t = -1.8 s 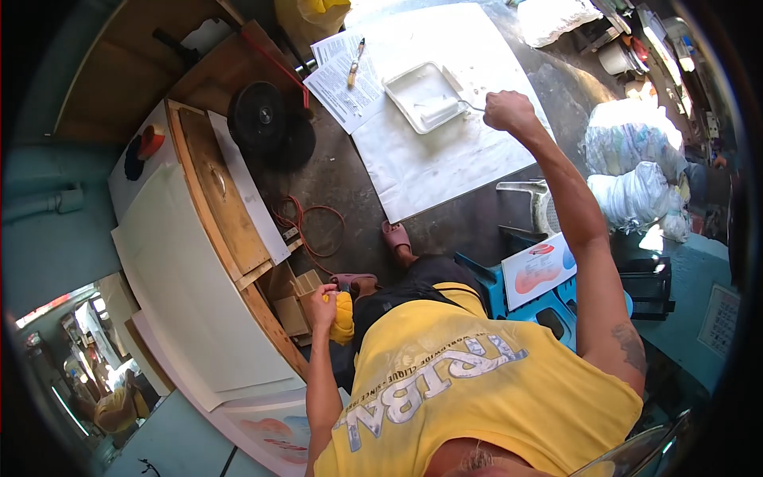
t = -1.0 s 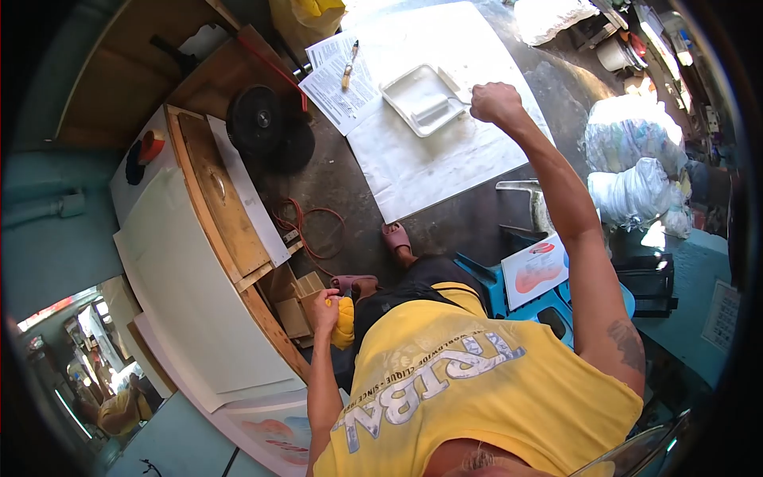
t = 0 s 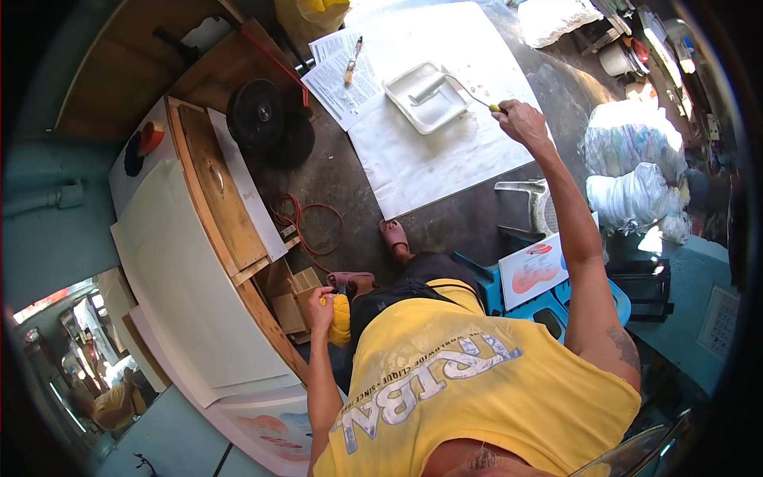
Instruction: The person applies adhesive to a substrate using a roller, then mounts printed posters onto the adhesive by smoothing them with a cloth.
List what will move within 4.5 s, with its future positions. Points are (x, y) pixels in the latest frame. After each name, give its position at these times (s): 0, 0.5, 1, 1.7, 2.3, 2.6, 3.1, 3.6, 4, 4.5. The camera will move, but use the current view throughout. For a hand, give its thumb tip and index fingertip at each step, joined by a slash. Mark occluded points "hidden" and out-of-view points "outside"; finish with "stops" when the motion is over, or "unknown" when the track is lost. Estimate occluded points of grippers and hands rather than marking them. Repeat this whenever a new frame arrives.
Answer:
small paint roller with yellow and red handle: (460, 86) (467, 103) (466, 120) (466, 114) (465, 109) (465, 105) (472, 111) (470, 97) (479, 91) (491, 79)
yellow cloth: (340, 318) (343, 315) (355, 296) (359, 285) (360, 281) (360, 280) (382, 226) (398, 217) (393, 221) (385, 242)
left hand: (327, 293)/(330, 288) (335, 290)/(336, 286) (353, 270)/(350, 266) (359, 259)/(356, 254) (358, 256)/(356, 251) (358, 255)/(357, 251) (392, 205)/(391, 192) (412, 198)/(410, 181) (408, 203)/(407, 186) (396, 216)/(394, 201)
right hand: (495, 114)/(501, 112) (496, 121)/(506, 128) (507, 130)/(510, 148) (505, 134)/(509, 151) (491, 138)/(500, 139) (495, 130)/(503, 138) (515, 129)/(515, 148) (507, 134)/(515, 135) (510, 134)/(518, 133) (518, 124)/(526, 126)

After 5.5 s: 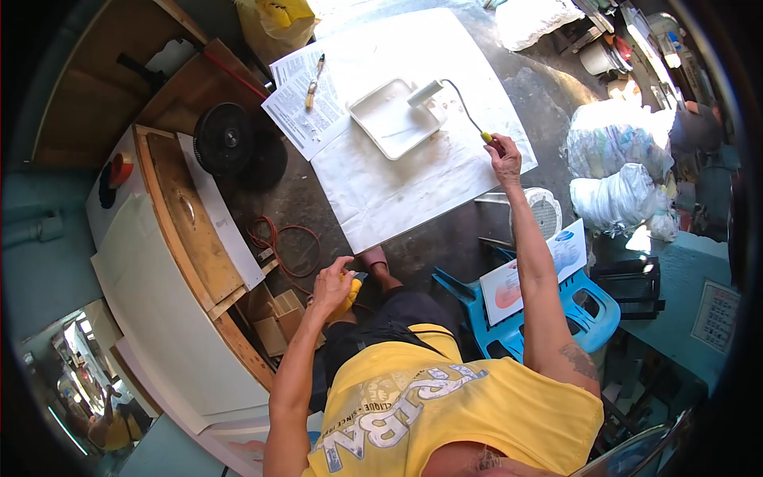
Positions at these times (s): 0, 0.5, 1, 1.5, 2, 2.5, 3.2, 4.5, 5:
small paint roller with yellow and red handle: (461, 101) (463, 112) (436, 146) (455, 110) (413, 162) (417, 175) (419, 163) (412, 165) (414, 160)
yellow cloth: (347, 297) (343, 300) (333, 315) (336, 314) (317, 238) (320, 182) (312, 185) (324, 170) (322, 172)
left hand: (351, 273)/(350, 258) (347, 273)/(345, 259) (333, 293)/(330, 280) (337, 292)/(335, 280) (379, 203)/(372, 164) (407, 159)/(402, 117) (388, 153)/(377, 126) (402, 146)/(397, 111) (387, 137)/(376, 120)
right hand: (488, 145)/(492, 135) (493, 160)/(484, 165) (477, 185)/(462, 197) (482, 157)/(484, 156) (458, 192)/(447, 208) (456, 204)/(441, 220) (458, 197)/(443, 211) (445, 195)/(432, 208) (448, 193)/(435, 206)

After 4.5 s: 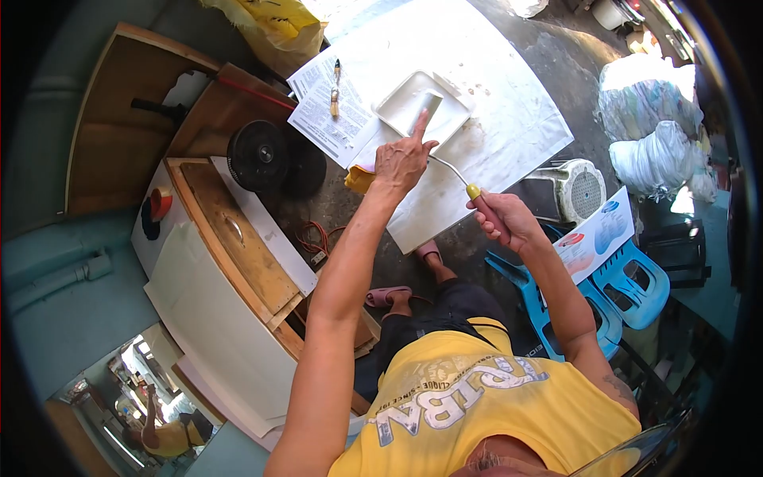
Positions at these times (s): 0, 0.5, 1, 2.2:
small paint roller with yellow and red handle: (446, 163) (448, 157) (441, 156) (466, 120)
yellow cloth: (360, 180) (358, 182) (366, 184) (365, 203)
left hand: (434, 145)/(422, 109) (417, 138)/(403, 121) (360, 154)/(354, 139) (363, 176)/(352, 165)
right hand: (484, 190)/(472, 205) (487, 187)/(475, 202) (482, 186)/(472, 201) (501, 141)/(512, 143)

